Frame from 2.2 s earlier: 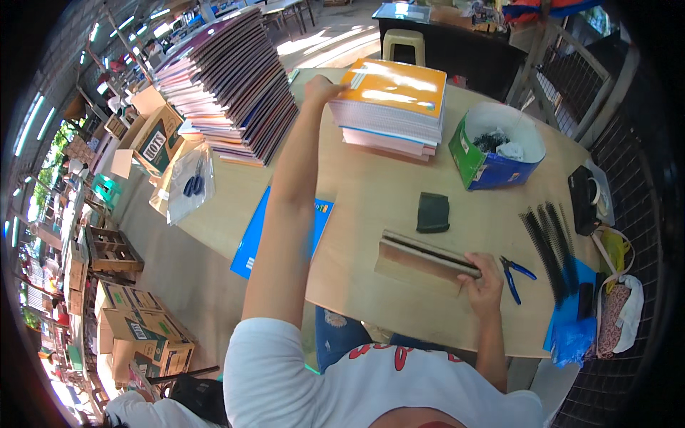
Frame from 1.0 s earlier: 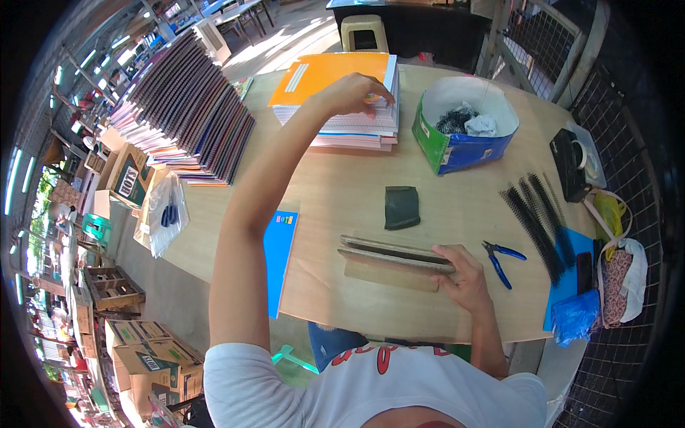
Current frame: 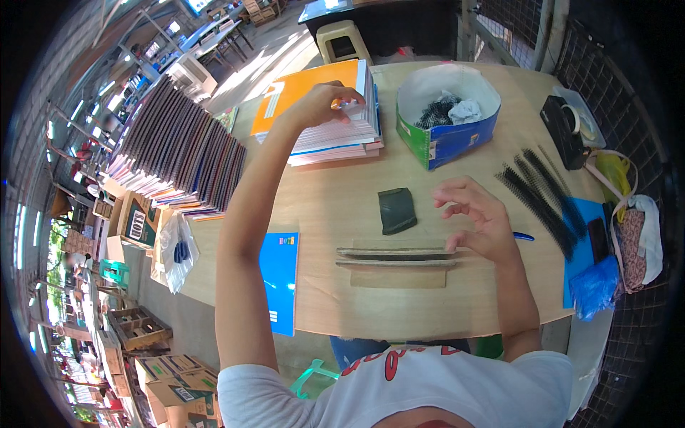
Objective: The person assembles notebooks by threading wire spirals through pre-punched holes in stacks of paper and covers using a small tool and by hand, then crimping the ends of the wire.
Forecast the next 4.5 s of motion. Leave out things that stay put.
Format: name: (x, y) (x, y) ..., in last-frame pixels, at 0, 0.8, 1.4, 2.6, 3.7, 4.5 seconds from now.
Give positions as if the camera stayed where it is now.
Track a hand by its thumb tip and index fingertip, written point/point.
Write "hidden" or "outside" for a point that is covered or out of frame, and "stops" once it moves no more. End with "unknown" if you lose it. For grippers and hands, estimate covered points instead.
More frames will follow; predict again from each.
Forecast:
orange notebook: (305, 94) (304, 95) (302, 95) (330, 70) (297, 68) (319, 217)
left hand: (344, 123)/(363, 103) (338, 113)/(353, 104) (340, 105)/(338, 102) (336, 93)/(315, 63) (259, 120)/(248, 106) (298, 243)/(283, 226)
right hand: (443, 251)/(438, 195) (391, 147)/(389, 135) (365, 112)/(364, 108) (358, 57)/(361, 43) (351, 64)/(349, 53) (374, 234)/(366, 210)

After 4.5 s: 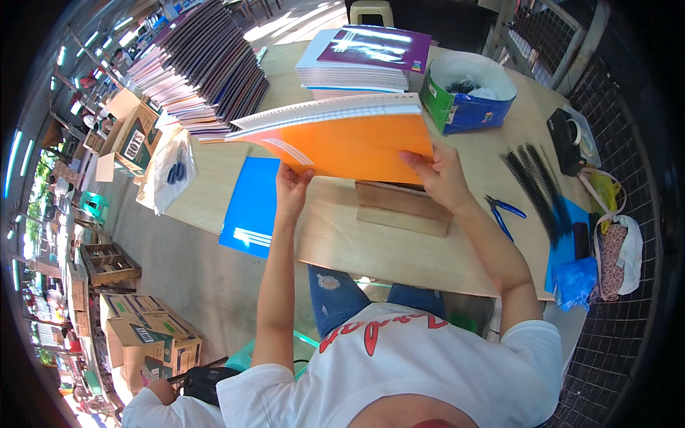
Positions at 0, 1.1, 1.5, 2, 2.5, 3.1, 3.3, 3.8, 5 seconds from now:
orange notebook: (345, 139) (388, 183) (402, 182) (401, 182) (405, 201) (399, 189) stops
dark green rubber pad: (414, 153) (414, 153) (414, 153) (414, 153) (414, 153) (414, 153) (414, 153) (414, 153) (518, 196)
black wire spiral: hidden hidden (519, 182) (500, 187) (498, 200) (492, 221) (497, 208) (487, 209) (534, 229)
left hand: (311, 168)/(299, 149) (438, 191)/(458, 160) (468, 195)/(480, 179) (471, 191)/(479, 186) (458, 237)/(467, 235) (469, 214)/(473, 209) (473, 208)/(474, 201) (473, 212)/(475, 204) (458, 200)/(459, 188)
right hand: (400, 155)/(397, 133) (450, 212)/(452, 193) (512, 179)/(513, 169) (511, 188)/(502, 171) (494, 237)/(489, 230) (494, 226)/(494, 216) (500, 212)/(501, 198) (482, 217)/(486, 201) (515, 195)/(490, 182)

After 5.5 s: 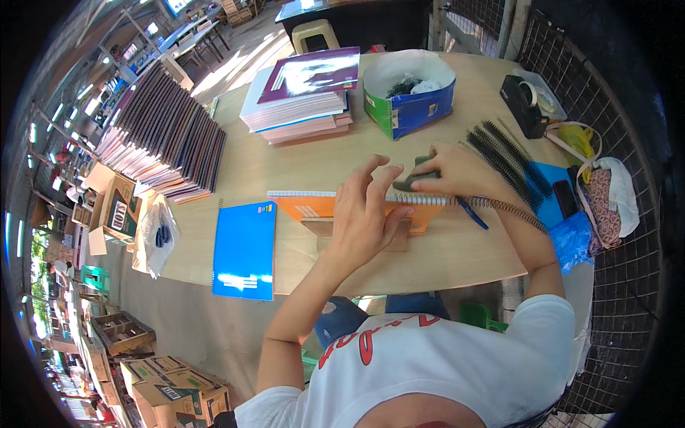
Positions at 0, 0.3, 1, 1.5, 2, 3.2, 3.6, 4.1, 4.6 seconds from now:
orange notebook: (348, 209) (365, 197) (344, 209) (359, 205) (352, 208) (342, 209) (339, 214) (335, 217) (321, 223)
dark green rubber pad: (418, 174) (451, 135) (395, 185) (380, 161) (360, 162) (324, 172) (363, 170) stops
blue-handled pliers: (470, 211) (470, 211) (470, 211) (470, 211) (470, 211) (470, 211) (466, 208) (484, 162) (221, 180)
black wire spiral: (476, 201) (475, 185) (450, 230) (451, 192) (404, 189) (383, 193) (370, 189) (367, 188) (348, 197)
left hand: (407, 212)/(397, 172) (388, 209)/(363, 170) (339, 196)/(298, 179) (342, 194)/(302, 181) (341, 196)/(290, 174) (294, 192)/(277, 180) (294, 180)/(293, 180) (293, 180)/(289, 175) (297, 186)/(284, 166)
right hand: (420, 191)/(428, 169) (454, 132)/(429, 139) (401, 182)/(386, 178) (382, 173)/(385, 154) (356, 152)/(345, 167) (326, 182)/(327, 172) (464, 216)/(473, 189) (482, 163)/(490, 145) (283, 162)/(264, 163)

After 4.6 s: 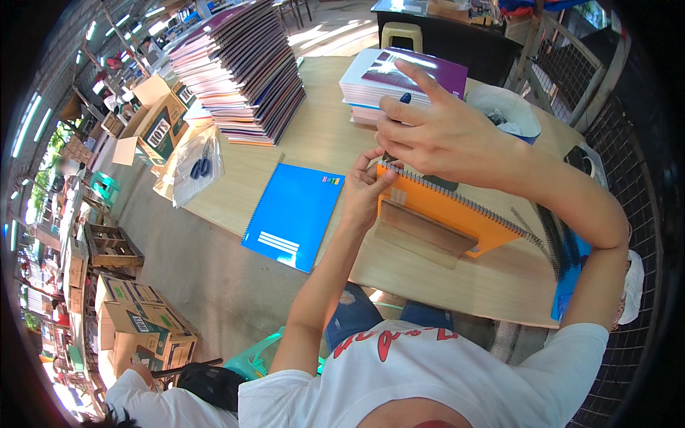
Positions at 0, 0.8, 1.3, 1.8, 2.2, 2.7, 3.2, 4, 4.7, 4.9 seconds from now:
orange notebook: (447, 212) (412, 194) (285, 210) (294, 216) stops
purple notebook: (412, 74) (412, 74) (412, 74) (412, 74) (412, 74) (415, 77) (397, 67) (396, 70) (394, 69) (415, 35)
wooden slotted stand: (423, 234) (423, 234) (423, 234) (423, 234) (421, 217) stops
blue-handled pliers: (396, 131) (504, 108) (504, 238) (514, 240) stops
black wire spiral: (458, 199) (425, 182) (310, 230) (328, 228) (332, 218) stops
left hand: (395, 171)/(384, 148) (351, 143)/(358, 150) (332, 171)/(332, 167) (343, 169)/(340, 167) (341, 148)/(335, 144) (371, 75)/(348, 73) (353, 75)/(345, 70) (349, 66)/(347, 65) (355, 65)/(353, 66) (362, 24)/(360, 15)
right hand: (413, 143)/(395, 136) (508, 118)/(505, 89) (502, 245)/(510, 231) (462, 250)/(478, 218) (456, 231)/(474, 210) (482, 112)/(486, 100) (423, 82)/(442, 72) (417, 82)/(443, 73) (414, 83)/(442, 74) (446, 55)/(482, 53)

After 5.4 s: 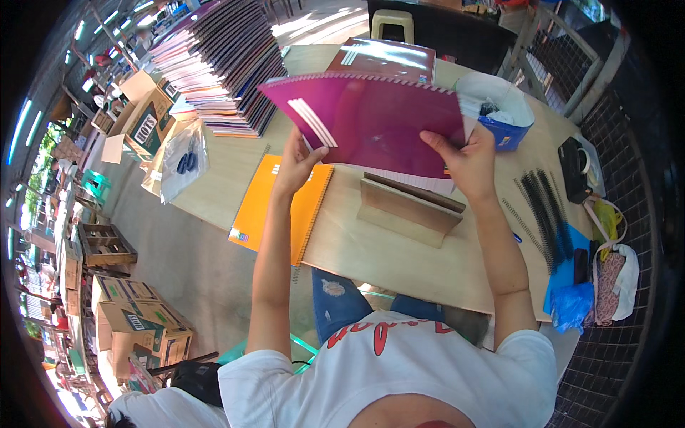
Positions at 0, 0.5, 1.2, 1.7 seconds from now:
purple notebook: (375, 123) (394, 172) (403, 188) (424, 195)
black wire spiral: (526, 227) (526, 227) (526, 227) (522, 208)
left hand: (328, 151)/(316, 117) (346, 193)/(340, 165) (487, 216)/(493, 180) (487, 208)/(493, 202)
right hand: (423, 133)/(432, 116) (437, 185)/(450, 164) (446, 221)/(455, 203) (514, 211)/(515, 203)

